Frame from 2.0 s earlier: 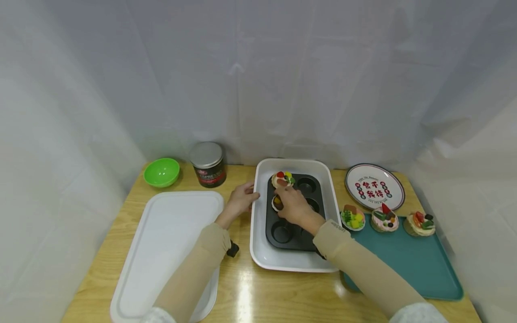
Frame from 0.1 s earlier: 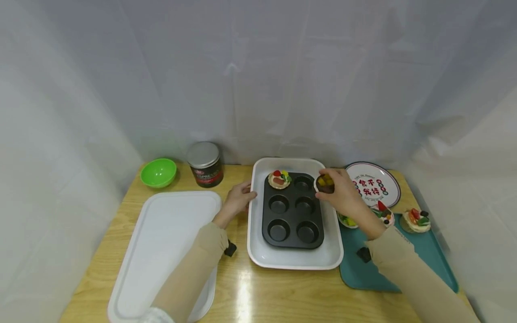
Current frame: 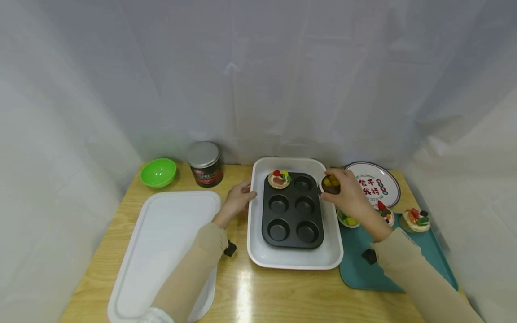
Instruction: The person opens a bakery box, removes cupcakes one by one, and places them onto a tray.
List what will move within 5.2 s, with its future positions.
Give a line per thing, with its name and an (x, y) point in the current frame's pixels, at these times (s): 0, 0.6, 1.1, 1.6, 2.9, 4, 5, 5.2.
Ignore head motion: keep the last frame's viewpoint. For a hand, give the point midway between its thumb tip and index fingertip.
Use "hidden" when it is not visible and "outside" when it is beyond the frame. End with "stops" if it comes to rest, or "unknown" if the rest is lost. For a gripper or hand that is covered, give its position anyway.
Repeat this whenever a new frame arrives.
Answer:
chocolate cupcake with yellow fruit: (331, 185) (360, 196) (375, 211) (378, 223) (370, 236) stops
right hand: (314, 182) (341, 194) (356, 208) (359, 220) (352, 233) (350, 201) (298, 171) (290, 171)

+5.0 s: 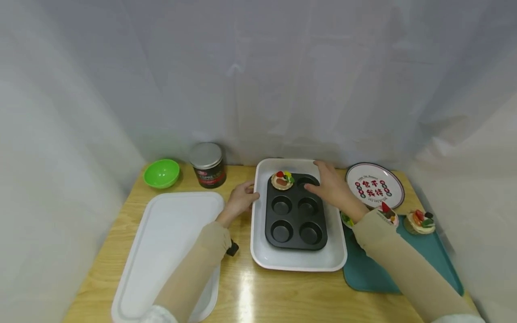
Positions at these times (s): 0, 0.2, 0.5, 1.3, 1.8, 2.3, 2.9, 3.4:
right hand: (302, 172) (294, 172) (282, 174) (270, 179) (270, 179) (271, 179) (271, 176) (274, 173)

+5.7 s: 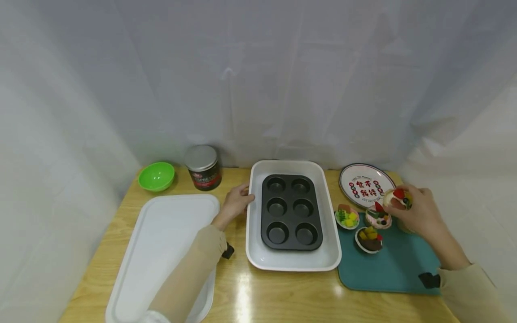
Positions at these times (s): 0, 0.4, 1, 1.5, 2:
cream cupcake with red and green fruit: (397, 199) (408, 215) (405, 230) (402, 234) (399, 236)
right hand: (380, 196) (391, 211) (391, 225) (388, 227) (386, 230)

